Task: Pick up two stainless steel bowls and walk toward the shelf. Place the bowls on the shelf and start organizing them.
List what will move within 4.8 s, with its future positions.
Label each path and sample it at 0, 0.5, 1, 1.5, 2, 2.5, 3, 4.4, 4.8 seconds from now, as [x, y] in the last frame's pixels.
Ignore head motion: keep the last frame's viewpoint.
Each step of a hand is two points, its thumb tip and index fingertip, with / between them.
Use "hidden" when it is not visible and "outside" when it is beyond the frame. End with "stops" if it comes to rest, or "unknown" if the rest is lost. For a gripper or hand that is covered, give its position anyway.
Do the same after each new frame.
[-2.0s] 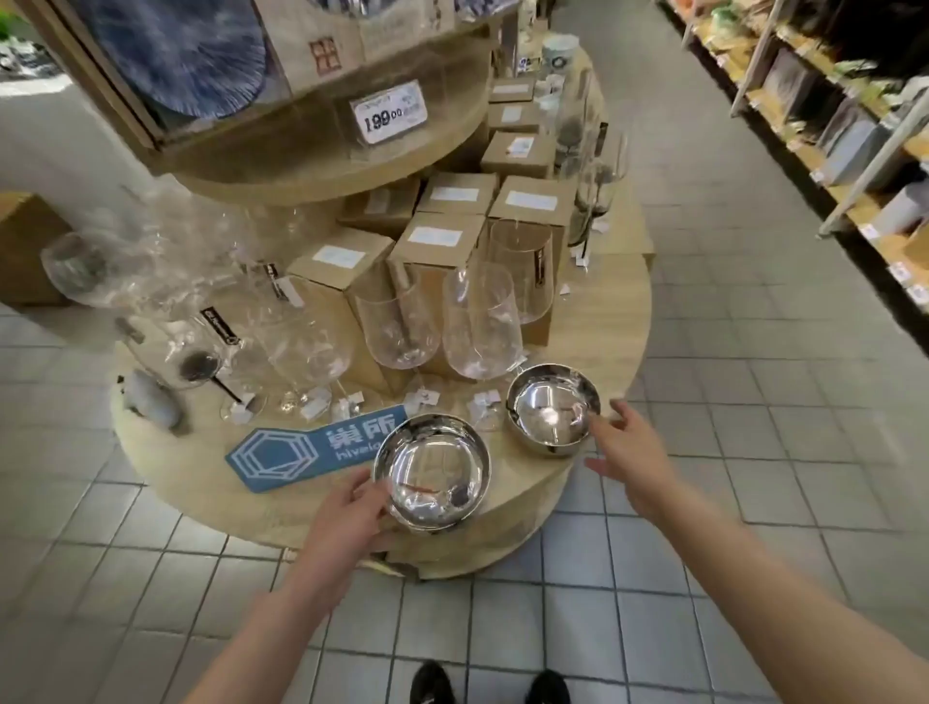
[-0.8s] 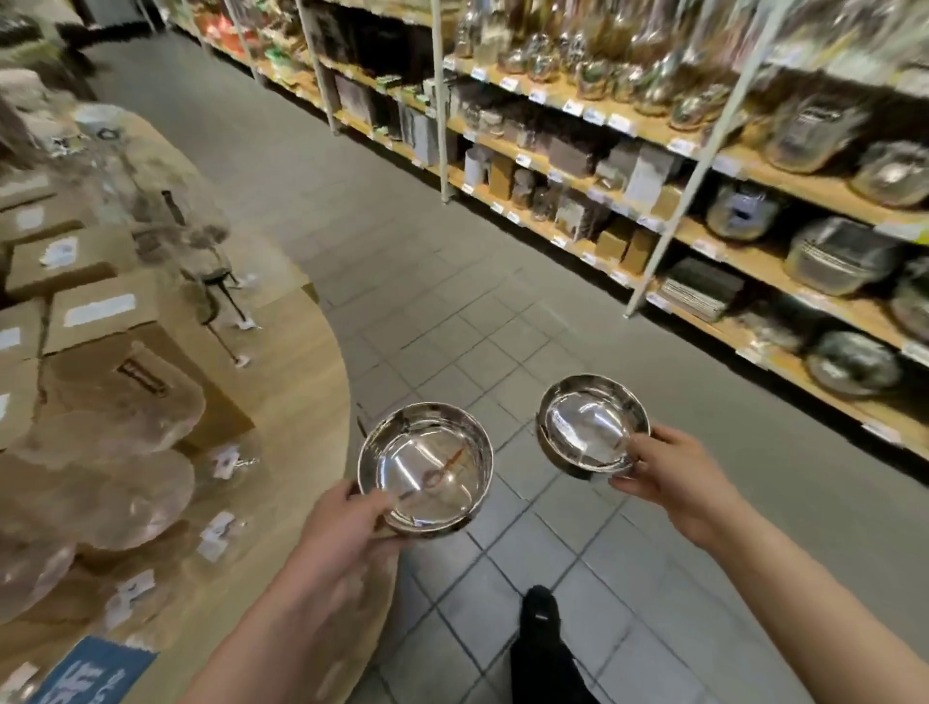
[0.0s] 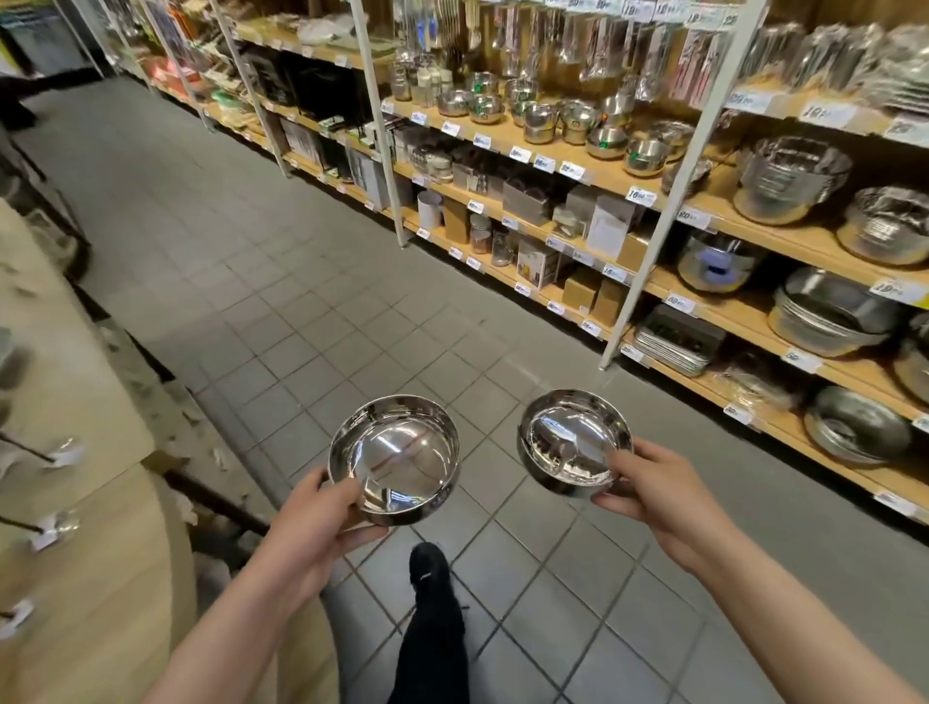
large polished steel bowl: [395, 457] [365, 229] [414, 141] [439, 99] [463, 84] [491, 98] [500, 98] stops
polished straight-sided steel bowl: [575, 441] [502, 248] [512, 173] [517, 124] [521, 113] [537, 124] [535, 125] [566, 134] [564, 134]
left hand: [367, 489]/[372, 470] [353, 282]/[353, 271] [399, 188]/[401, 182] [426, 138]/[425, 136] [453, 110]/[455, 110] [478, 122]/[481, 119] [490, 121]/[490, 120] [483, 132]/[484, 137] [492, 135]/[495, 135]
right hand: [598, 455]/[591, 447] [521, 263]/[519, 260] [528, 188]/[526, 185] [531, 136]/[529, 137] [529, 126]/[530, 127] [541, 140]/[544, 139] [539, 143]/[542, 140] [569, 156]/[579, 150] [577, 149]/[583, 150]

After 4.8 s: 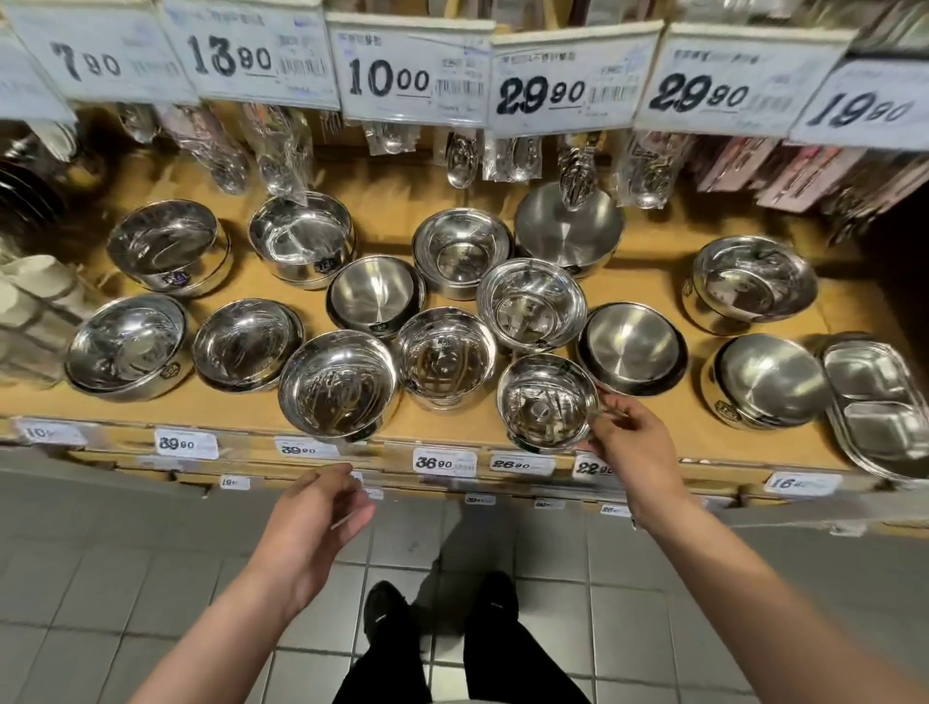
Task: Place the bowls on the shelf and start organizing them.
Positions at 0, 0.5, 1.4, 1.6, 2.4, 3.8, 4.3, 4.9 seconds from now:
polished straight-sided steel bowl: [446, 354] [446, 354] [443, 354] [444, 356] [454, 344] [553, 391] [548, 390] [544, 389]
left hand: [350, 481]/[358, 475] [398, 423]/[402, 409] [421, 379]/[410, 360] [419, 379]/[402, 356] [424, 373]/[407, 352] [509, 387]/[507, 391] [506, 404]/[495, 387] [503, 393]/[493, 369]
right hand: [590, 416]/[593, 397] [575, 430]/[590, 408] [584, 443]/[595, 429] [594, 447]/[596, 431] [644, 403]/[632, 390] [591, 377]/[590, 380] [579, 398]/[583, 363] [583, 396]/[584, 373]

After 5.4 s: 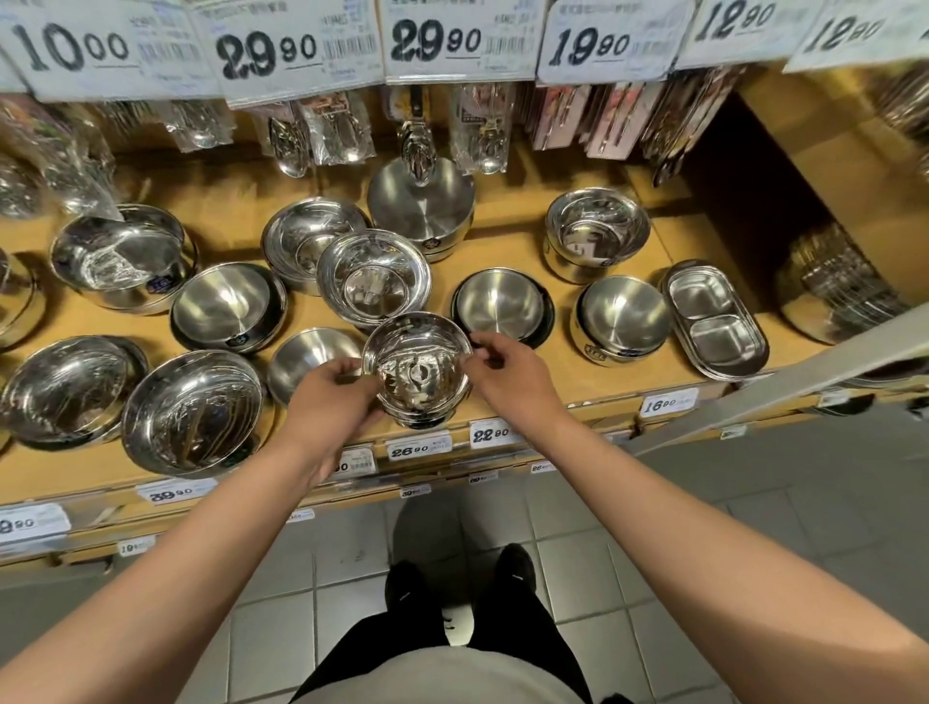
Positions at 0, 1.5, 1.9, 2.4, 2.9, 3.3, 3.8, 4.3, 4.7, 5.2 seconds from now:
polished straight-sided steel bowl: [617, 327] [577, 358] [485, 339] [381, 362] [391, 356] [412, 353] [422, 350] stops
small brushed steel bowl: [626, 315] [597, 334] [633, 278] [626, 334] stops
left hand: [378, 378]/[367, 366] [575, 319]/[574, 330] [488, 355]/[477, 344] [361, 403]/[374, 388] [367, 388]/[362, 377] [392, 375]/[393, 365] [359, 358]/[367, 360] [376, 369]/[367, 366] [373, 364]/[369, 366] [372, 373]/[373, 371]
right hand: [465, 355]/[467, 337] [628, 350]/[609, 348] [667, 305]/[652, 284] [649, 351]/[650, 341] [644, 349]/[642, 356] [608, 328]/[606, 328] [450, 351]/[471, 321] [465, 348]/[463, 320] [464, 346]/[460, 319] [463, 341]/[456, 312]

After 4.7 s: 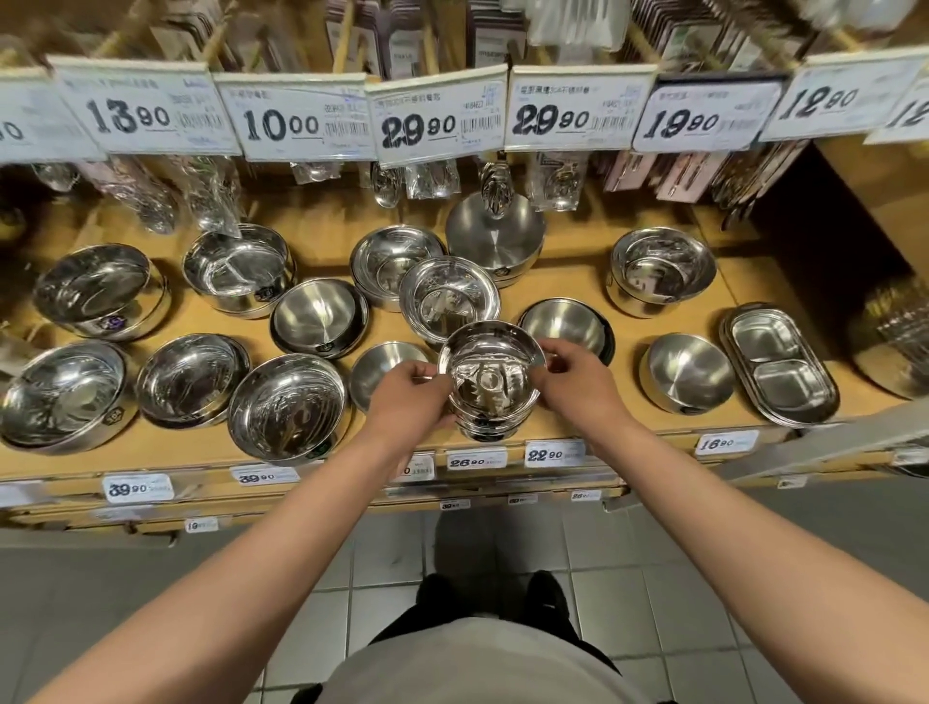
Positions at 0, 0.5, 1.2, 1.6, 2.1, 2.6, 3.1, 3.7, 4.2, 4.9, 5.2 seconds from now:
polished straight-sided steel bowl: [492, 418] [492, 418] [492, 418] [492, 418] [506, 403] [570, 362] stops
polished straight-sided steel bowl: [492, 399] [492, 399] [492, 399] [492, 399] [513, 383] [579, 346] stops
polished straight-sided steel bowl: [492, 370] [491, 371] [488, 371] [488, 371] [510, 361] [583, 324] stops
small brushed steel bowl: [562, 328] [562, 328] [562, 328] [562, 334] [602, 315] [717, 298] [573, 378] [430, 344] [387, 370] [430, 385] [430, 387]
wide-rimmed steel bowl with blue sticker: [568, 337] [568, 337] [568, 337] [567, 341] [594, 321] [703, 304] [567, 392] [275, 395] [241, 363] [267, 351] [273, 356]
left hand: [446, 379]/[443, 380] [446, 387]/[446, 385] [457, 423]/[463, 419] [455, 401]/[452, 402] [490, 377]/[480, 379] [560, 343]/[535, 339] [519, 385]/[540, 389] [229, 413]/[251, 402] [193, 376]/[221, 366] [227, 361]/[248, 355] [232, 365]/[252, 360]
right hand: [530, 370]/[527, 344] [529, 364]/[523, 337] [608, 361]/[605, 369] [569, 339]/[593, 336] [608, 329]/[622, 318] [733, 327]/[727, 306] [601, 392]/[586, 368] [442, 360]/[457, 334] [403, 368]/[423, 363] [459, 385]/[457, 383] [460, 381]/[464, 377]

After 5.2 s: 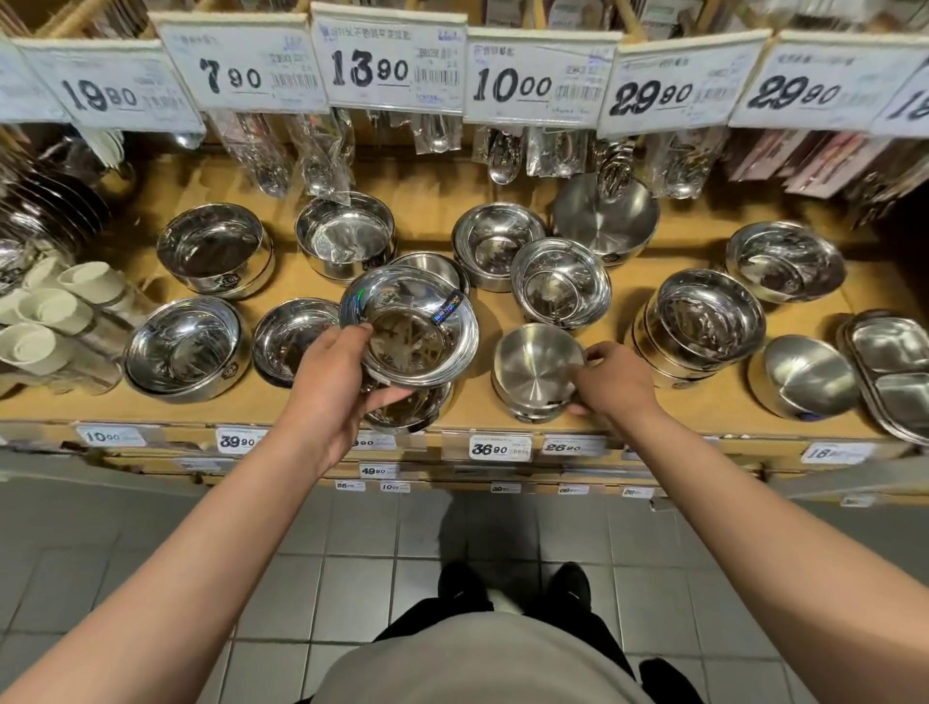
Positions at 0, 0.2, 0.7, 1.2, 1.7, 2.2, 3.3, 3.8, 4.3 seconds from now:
small brushed steel bowl: [539, 369] [533, 363] [535, 367] [536, 367] [531, 364] [535, 366] [576, 372] [575, 371] [571, 386]
wide-rimmed steel bowl with blue sticker: [409, 325] [406, 326] [407, 333] [402, 328] [405, 328] [406, 327] [441, 339] [441, 343] [469, 344]
left hand: [370, 330]/[384, 328] [367, 332]/[384, 327] [370, 341]/[388, 333] [364, 336]/[383, 329] [369, 334]/[386, 329] [371, 333]/[387, 327] [404, 347]/[425, 341] [403, 350]/[421, 346] [432, 350]/[453, 345]
right hand: [568, 366]/[571, 362] [557, 382]/[563, 377] [556, 390]/[559, 391] [557, 376]/[572, 376] [547, 384]/[559, 379] [550, 387]/[562, 377] [601, 379]/[604, 379] [599, 384]/[605, 381] [660, 370]/[653, 378]

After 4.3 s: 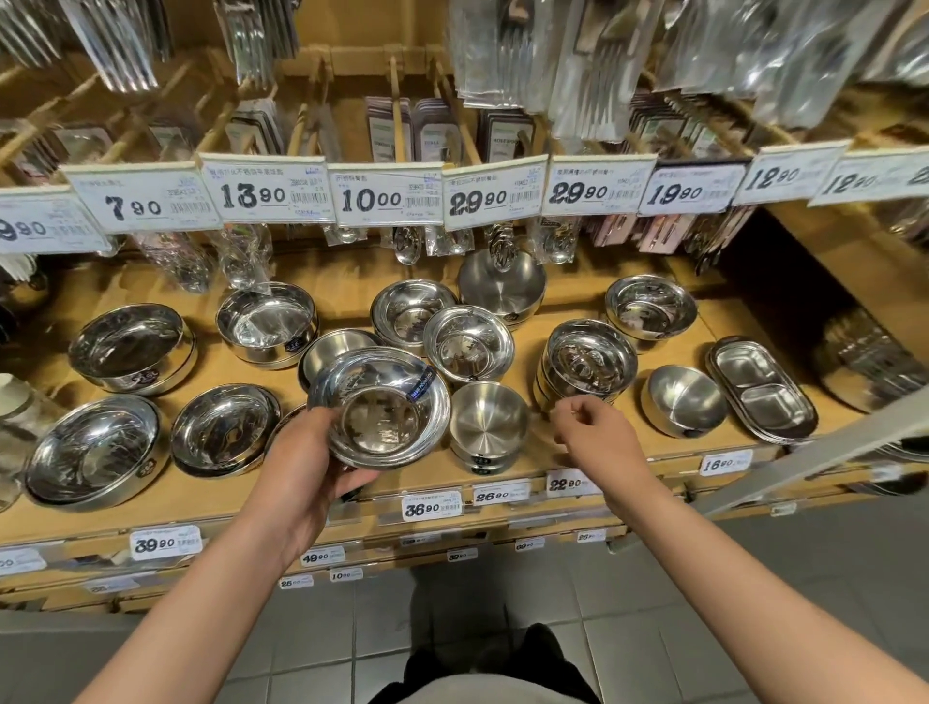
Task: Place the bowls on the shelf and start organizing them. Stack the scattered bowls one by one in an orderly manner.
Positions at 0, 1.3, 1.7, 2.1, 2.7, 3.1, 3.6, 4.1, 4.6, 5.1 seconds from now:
wide-rimmed steel bowl with blue sticker: [379, 406] [529, 393] [554, 399] [521, 423] [395, 461] [350, 435] [299, 455] [274, 487] [141, 475] [55, 452]
wide-rimmed polished steel bowl: [650, 306] [655, 305] [648, 282] [548, 342] [393, 441] [348, 412] [296, 436] [269, 463] [145, 456] [179, 394]
left hand: [344, 416]/[365, 410] [509, 428]/[502, 389] [503, 385]/[531, 387] [457, 373]/[490, 389] [298, 411]/[367, 430] [294, 450]/[288, 439] [228, 511]/[254, 438] [220, 535]/[221, 456] [82, 517]/[75, 443] [27, 472]/[32, 481]
right hand: [555, 408]/[550, 416] [671, 318]/[688, 320] [680, 300]/[684, 296] [599, 343]/[591, 333] [443, 423]/[436, 409] [394, 439]/[398, 424] [335, 434]/[347, 415] [317, 441]/[316, 410] [197, 451]/[187, 430] [222, 424]/[211, 409]

